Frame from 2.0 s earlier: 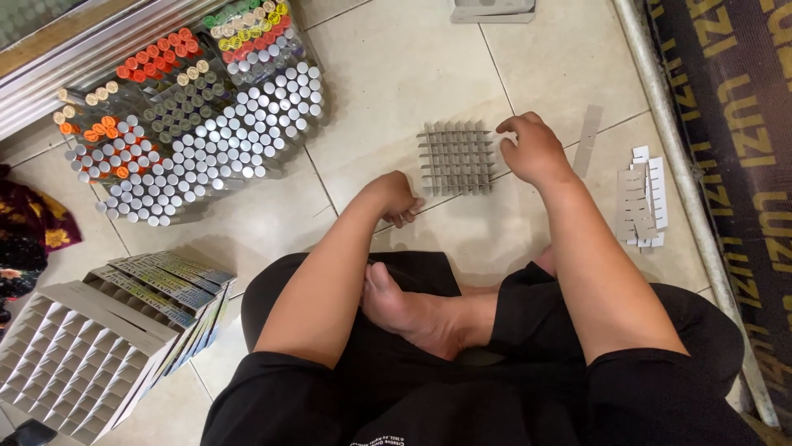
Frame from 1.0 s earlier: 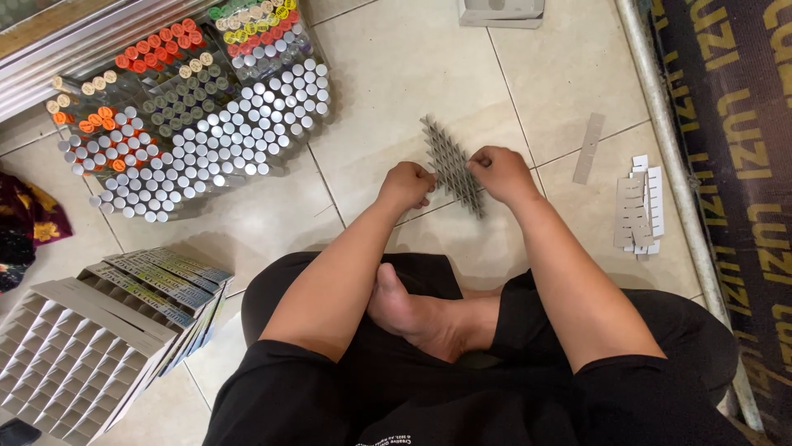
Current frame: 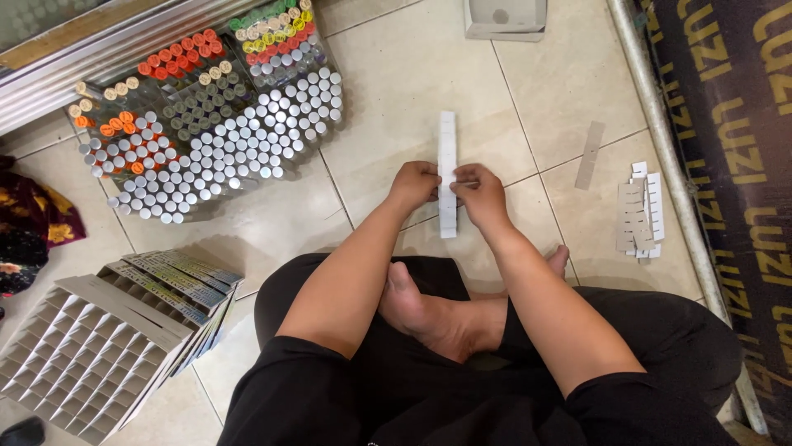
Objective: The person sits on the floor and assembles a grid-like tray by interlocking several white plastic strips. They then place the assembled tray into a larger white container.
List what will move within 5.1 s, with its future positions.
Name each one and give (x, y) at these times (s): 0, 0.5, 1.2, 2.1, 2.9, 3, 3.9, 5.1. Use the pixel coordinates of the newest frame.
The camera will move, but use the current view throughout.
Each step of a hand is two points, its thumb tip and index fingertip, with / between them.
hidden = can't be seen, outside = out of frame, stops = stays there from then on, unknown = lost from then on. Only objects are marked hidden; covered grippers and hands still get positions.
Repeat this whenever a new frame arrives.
interlocking strip grid divider: (447, 173) (453, 162) (450, 156) (480, 139) (507, 128) (506, 125) (517, 123) (531, 182)
shallow square gray-white tray: (505, 16) (505, 16) (505, 16) (505, 16) (505, 16) (505, 16) outside (448, 181)
left hand: (440, 179)/(441, 175) (449, 166)/(445, 161) (447, 158)/(445, 150) (455, 177)/(454, 162) (446, 172)/(443, 172) (447, 154)/(442, 155) (493, 10)/(480, 23) (414, 197)/(404, 185)
right hand: (453, 184)/(456, 173) (452, 170)/(460, 163) (442, 145)/(458, 130) (491, 159)/(491, 143) (513, 160)/(516, 147) (515, 158)/(514, 148) (529, 149)/(521, 145) (536, 206)/(540, 191)

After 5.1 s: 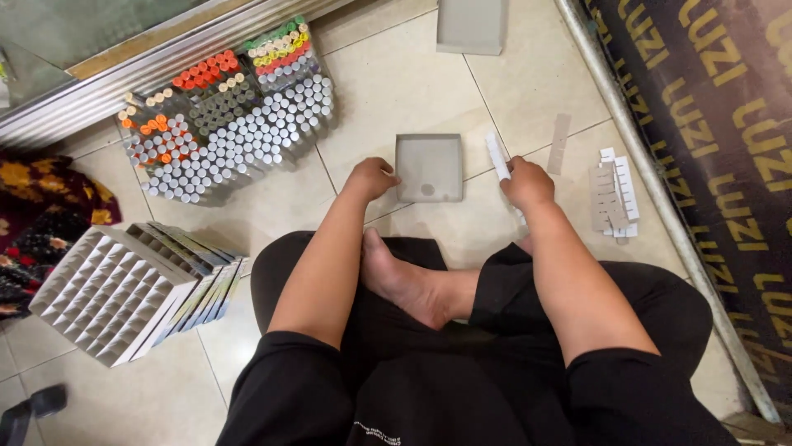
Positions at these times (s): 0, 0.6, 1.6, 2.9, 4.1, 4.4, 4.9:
interlocking strip grid divider: (499, 161) (450, 152) (442, 168) (433, 166) (445, 179) stops
left hand: (396, 179)/(388, 171) (409, 160)/(400, 158) (437, 164)/(434, 165) (408, 170)/(414, 130) (425, 173)/(428, 169) (425, 172)/(427, 169) (422, 176)/(430, 162)
right hand: (505, 182)/(509, 171) (458, 175)/(463, 163) (442, 169)/(446, 157) (451, 192)/(454, 187) (470, 198)/(477, 193) stops

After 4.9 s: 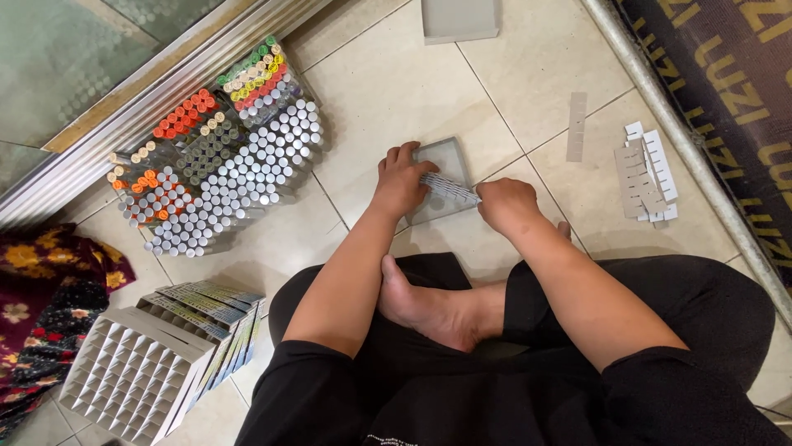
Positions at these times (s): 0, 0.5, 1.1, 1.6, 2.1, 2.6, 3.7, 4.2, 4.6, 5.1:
left hand: (426, 189)/(433, 173) (420, 193)/(433, 168) (421, 205)/(421, 152) (423, 214)/(421, 153) (424, 224)/(423, 152) (426, 224)/(421, 149) (432, 227)/(423, 150) (432, 226)/(423, 150) (435, 226)/(423, 146) (398, 177)/(391, 171)
right hand: (485, 206)/(485, 201) (482, 204)/(485, 195) (487, 204)/(490, 193) (485, 199)/(490, 190) (479, 197)/(482, 181) (473, 199)/(477, 173) (477, 188)/(475, 165) (472, 194)/(474, 163) (469, 187)/(473, 158) (469, 193)/(483, 176)

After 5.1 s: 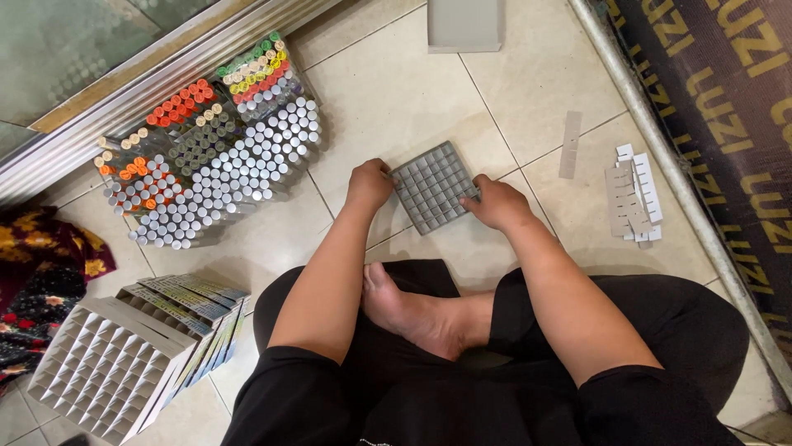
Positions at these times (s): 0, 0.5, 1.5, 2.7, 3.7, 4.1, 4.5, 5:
interlocking strip grid divider: (434, 187) (437, 194) (438, 194) (439, 190) (441, 188) (441, 188) (431, 189) (294, 228)
shallow square gray-white tray: (434, 187) (437, 194) (438, 194) (439, 190) (441, 188) (441, 188) (431, 189) (294, 228)
left hand: (393, 180)/(387, 173) (404, 172)/(396, 168) (424, 209)/(414, 149) (420, 208)/(410, 160) (398, 238)/(391, 230) (408, 215)/(391, 196) (397, 210)/(394, 200) (261, 295)/(251, 273)
right hand: (464, 200)/(478, 185) (461, 205)/(478, 207) (428, 201)/(439, 168) (429, 204)/(442, 169) (475, 221)/(495, 204) (472, 208)/(487, 197) (469, 205)/(473, 194) (365, 235)/(362, 214)

